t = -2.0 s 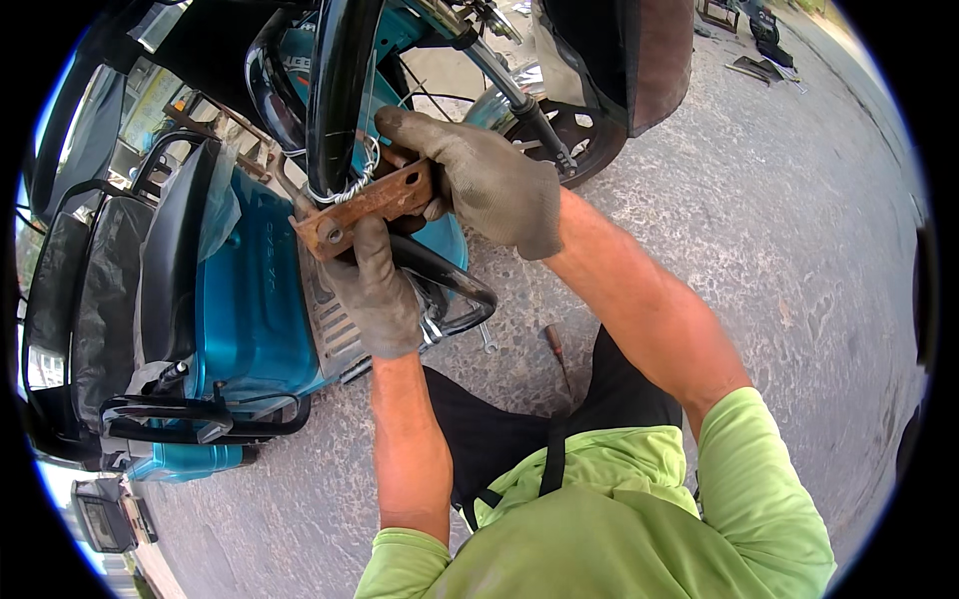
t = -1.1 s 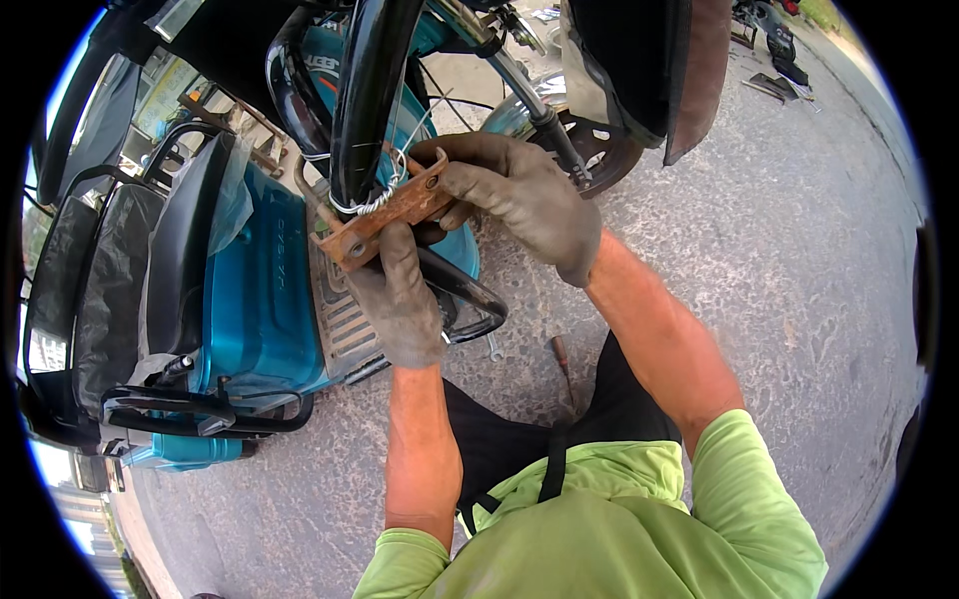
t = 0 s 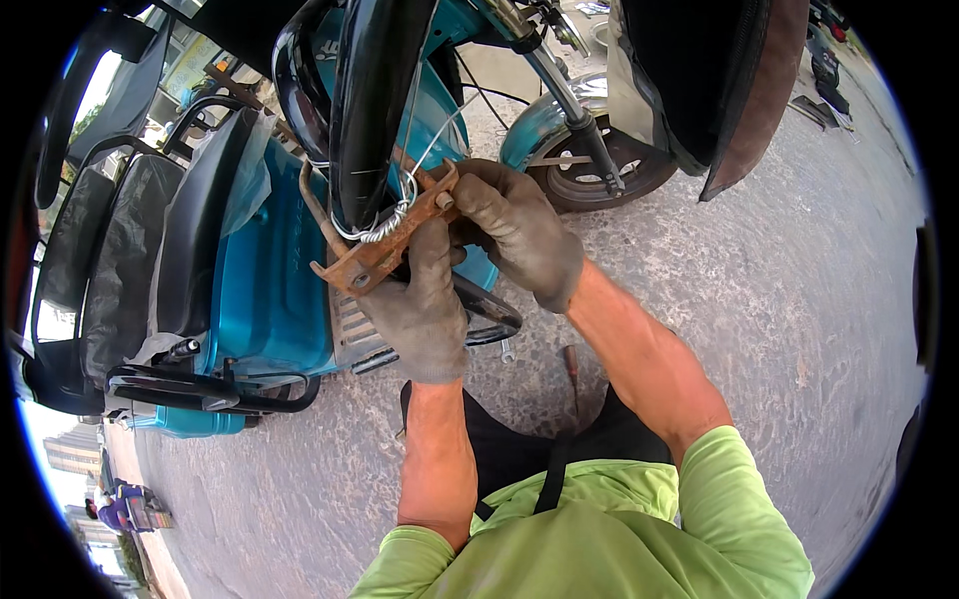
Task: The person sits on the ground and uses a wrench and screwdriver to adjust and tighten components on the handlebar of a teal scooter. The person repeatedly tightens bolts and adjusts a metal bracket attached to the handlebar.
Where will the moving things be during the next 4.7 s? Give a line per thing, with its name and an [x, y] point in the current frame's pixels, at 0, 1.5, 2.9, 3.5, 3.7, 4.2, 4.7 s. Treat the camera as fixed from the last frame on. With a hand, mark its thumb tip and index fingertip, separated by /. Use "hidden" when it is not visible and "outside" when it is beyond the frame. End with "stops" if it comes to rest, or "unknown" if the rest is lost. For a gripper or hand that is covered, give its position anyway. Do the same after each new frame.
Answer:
rusty metal U-bolt bracket: [390, 237] [388, 229] [430, 226] [430, 227] [432, 224] [431, 225] [421, 223]
left hand: [431, 215]/[402, 203] [389, 254]/[396, 219] [467, 218]/[442, 198] [468, 214]/[448, 199] [469, 214]/[446, 204] [469, 213]/[443, 200] [459, 213]/[434, 196]
right hand: [457, 182]/[425, 190] [481, 424]/[482, 421] [475, 220]/[492, 186] [474, 203]/[504, 182] [471, 202]/[508, 189] [460, 204]/[501, 200] [470, 196]/[497, 203]

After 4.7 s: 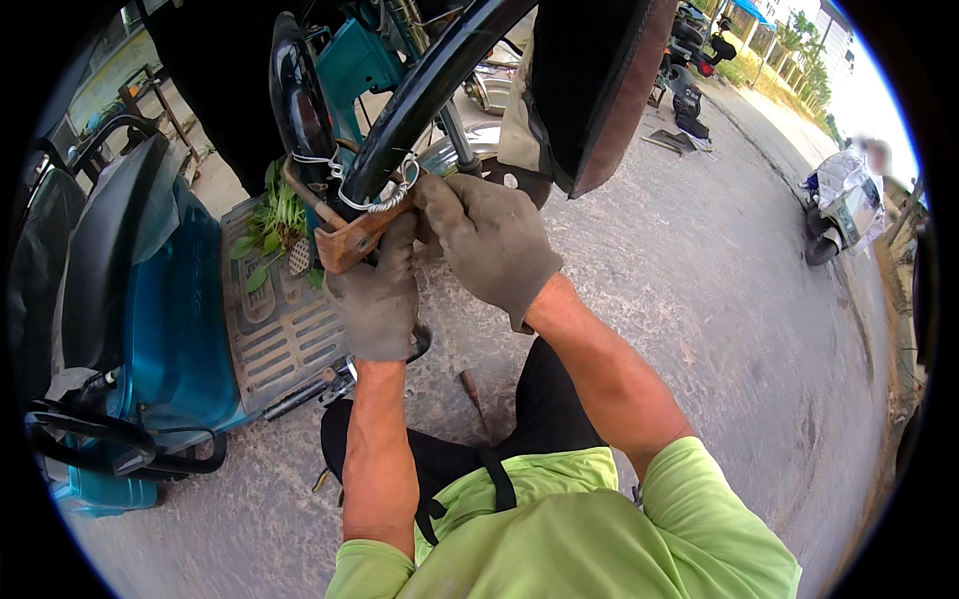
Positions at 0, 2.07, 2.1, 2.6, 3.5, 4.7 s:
left hand: [404, 218]/[377, 208] [419, 217]/[388, 215] [420, 218]/[389, 216] [420, 219]/[391, 210] [424, 216]/[395, 207] [416, 217]/[397, 204]
right hand: [426, 196]/[437, 208] [432, 198]/[448, 186] [432, 197]/[447, 184] [434, 205]/[449, 183] [446, 183]/[456, 193] [437, 194]/[451, 192]

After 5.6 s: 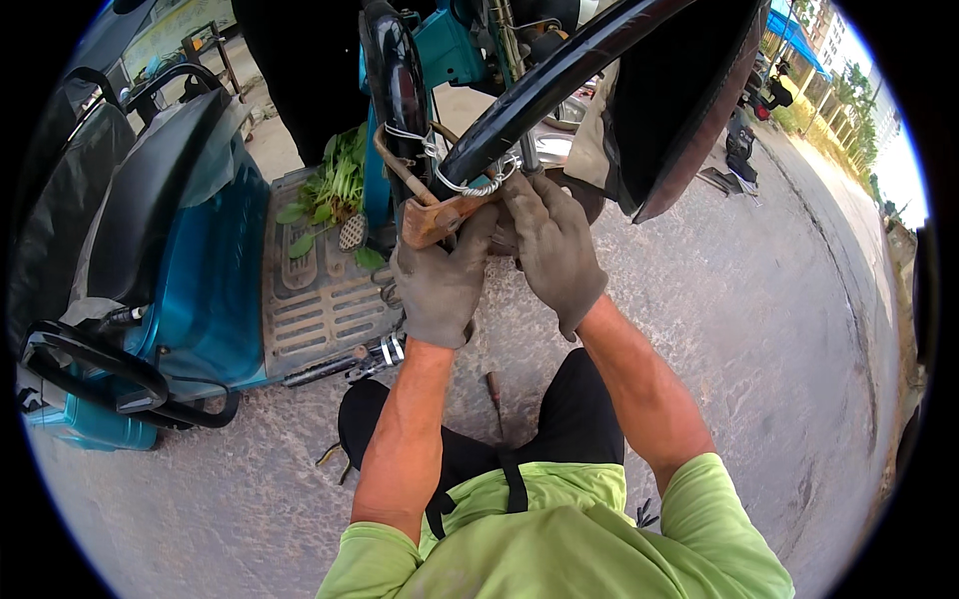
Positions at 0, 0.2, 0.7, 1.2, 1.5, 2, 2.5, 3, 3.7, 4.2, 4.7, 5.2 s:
silver open-end wrench: [430, 372] [430, 372] [430, 372] [430, 372] [430, 372] [430, 372] [430, 372] [430, 372] hidden hidden hidden [463, 337]
left hand: [488, 212]/[466, 200] [484, 216]/[462, 200] [475, 224]/[449, 204] [342, 176]/[354, 143] [359, 129]/[367, 120] [326, 165]/[368, 128] [402, 166]/[368, 117] [386, 294]/[369, 270] [439, 386]/[422, 380] [439, 388]/[419, 382] [459, 407]/[450, 409] [451, 382]/[462, 381]
right hand: [503, 189]/[502, 193] [508, 194]/[511, 203] [493, 203]/[492, 203] [540, 236]/[511, 237] [511, 172]/[470, 176] [514, 171]/[464, 177] [515, 172]/[463, 185] [526, 175]/[467, 183] [514, 179]/[472, 207] [534, 187]/[472, 204] [529, 189]/[470, 202] [550, 229]/[521, 233]

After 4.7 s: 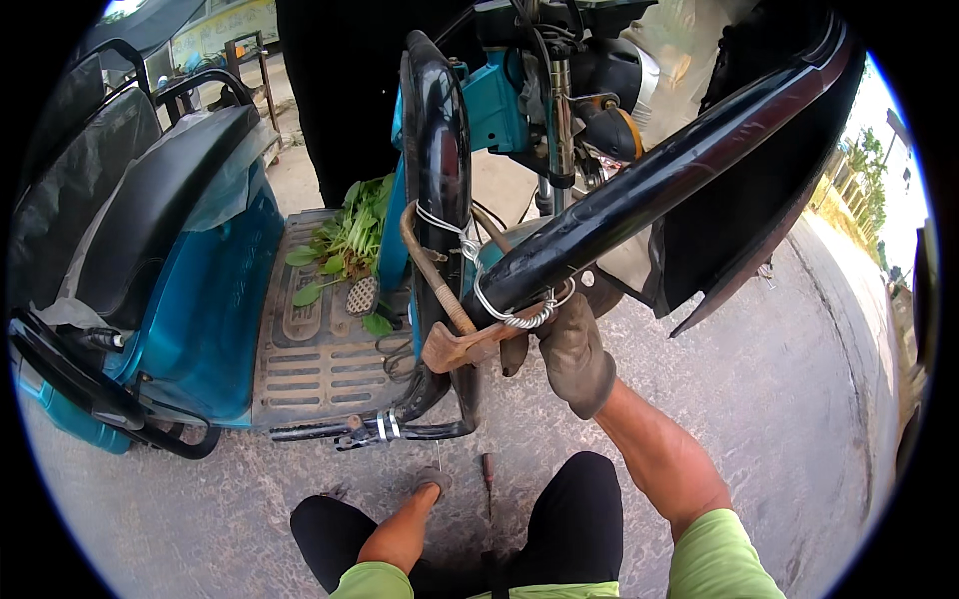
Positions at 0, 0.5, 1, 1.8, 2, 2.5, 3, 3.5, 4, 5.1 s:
silver open-end wrench: hidden [457, 433] [553, 342] [570, 275] [545, 304] [481, 388] [635, 252] [520, 334] [464, 393] [602, 261]
left hand: [448, 479]/[438, 479] [448, 476]/[460, 474] [446, 403]/[428, 380] [496, 354]/[448, 328] [494, 356]/[450, 327] [470, 370]/[446, 334] [478, 370]/[449, 340] [469, 366]/[443, 334] [451, 362]/[424, 328] [467, 369]/[442, 340]
right hand: [575, 304]/[500, 299] [583, 339]/[548, 335] [561, 382]/[535, 390] [606, 279]/[618, 264] [550, 318]/[540, 324] [423, 499]/[449, 458] [703, 205]/[746, 170] [542, 356]/[511, 364] [387, 533]/[406, 510] [623, 231]/[652, 179]

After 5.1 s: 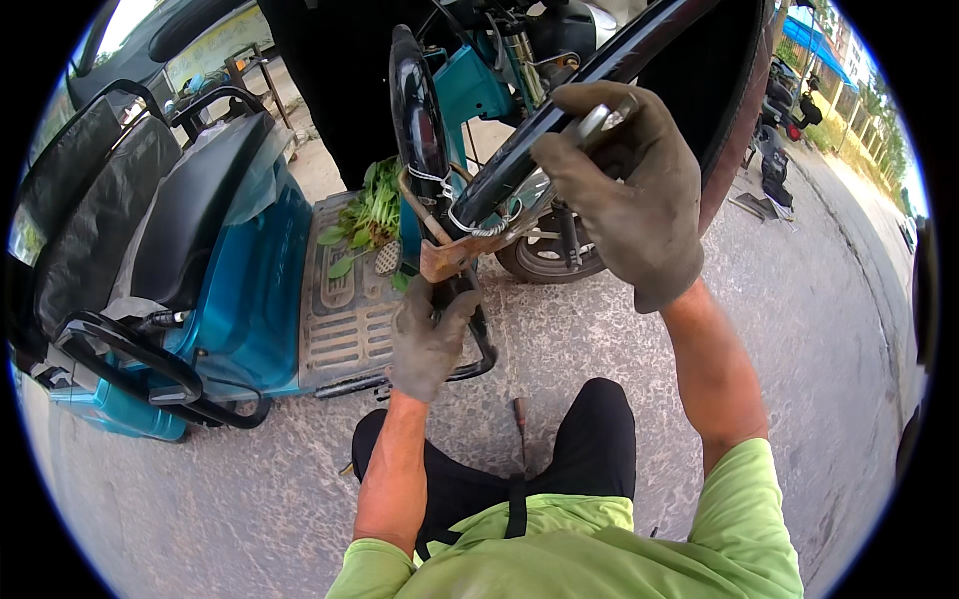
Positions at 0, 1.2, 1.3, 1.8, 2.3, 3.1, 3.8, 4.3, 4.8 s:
silver open-end wrench: [551, 187] [476, 299] [468, 304] [440, 289] [363, 340] [393, 337] [413, 336] [370, 318] [589, 126]
left hand: [472, 297]/[451, 277] [458, 292]/[444, 271] [437, 289]/[437, 276] [402, 320]/[408, 317] [304, 393]/[310, 366] [348, 384]/[359, 360] [369, 389]/[368, 362] [311, 358]/[316, 342] [580, 164]/[559, 117]
right hand: [540, 156]/[562, 116] [421, 394]/[424, 395] [407, 397]/[408, 395] [498, 371]/[493, 354] [508, 128]/[605, 136] [514, 107]/[581, 115] [524, 101]/[594, 119] [514, 104]/[576, 120] [525, 127]/[545, 109]

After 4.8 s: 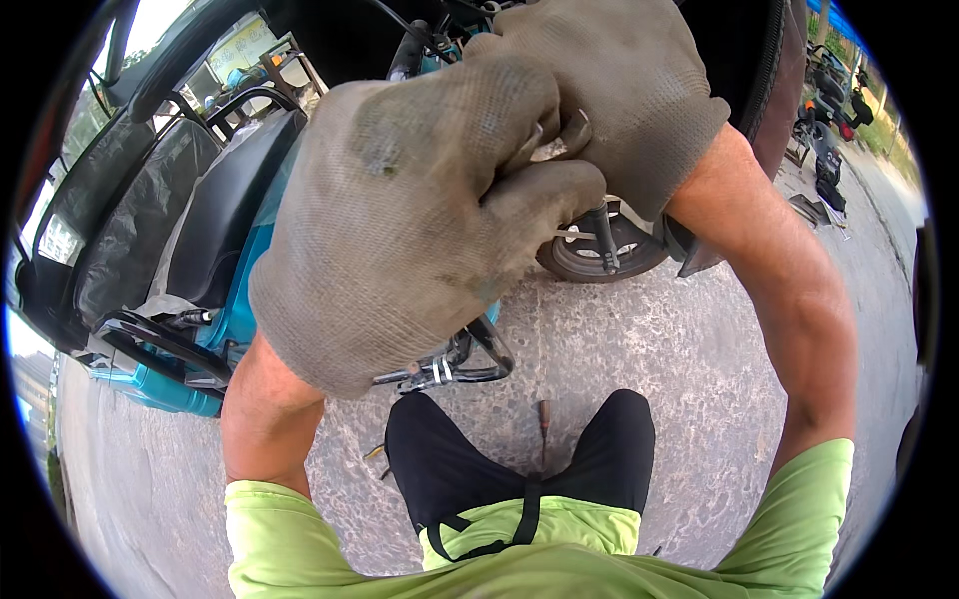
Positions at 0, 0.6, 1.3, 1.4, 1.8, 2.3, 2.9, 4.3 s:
silver open-end wrench: [547, 150] [495, 154] [477, 320] [467, 324] [347, 359] [310, 284] hidden [352, 347]
left hand: [535, 200]/[508, 143] [496, 232]/[484, 190] [506, 162]/[519, 184] [506, 161]/[523, 181] [498, 166]/[500, 167] [316, 253]/[367, 214] [404, 312]/[371, 278] [372, 177]/[426, 195]
right hand: [487, 149]/[515, 125] [500, 164]/[467, 110] [501, 356]/[491, 370] [461, 379]/[466, 380] [247, 430]/[270, 463] [208, 224]/[169, 301] [338, 338]/[278, 290] [270, 428]/[280, 441]

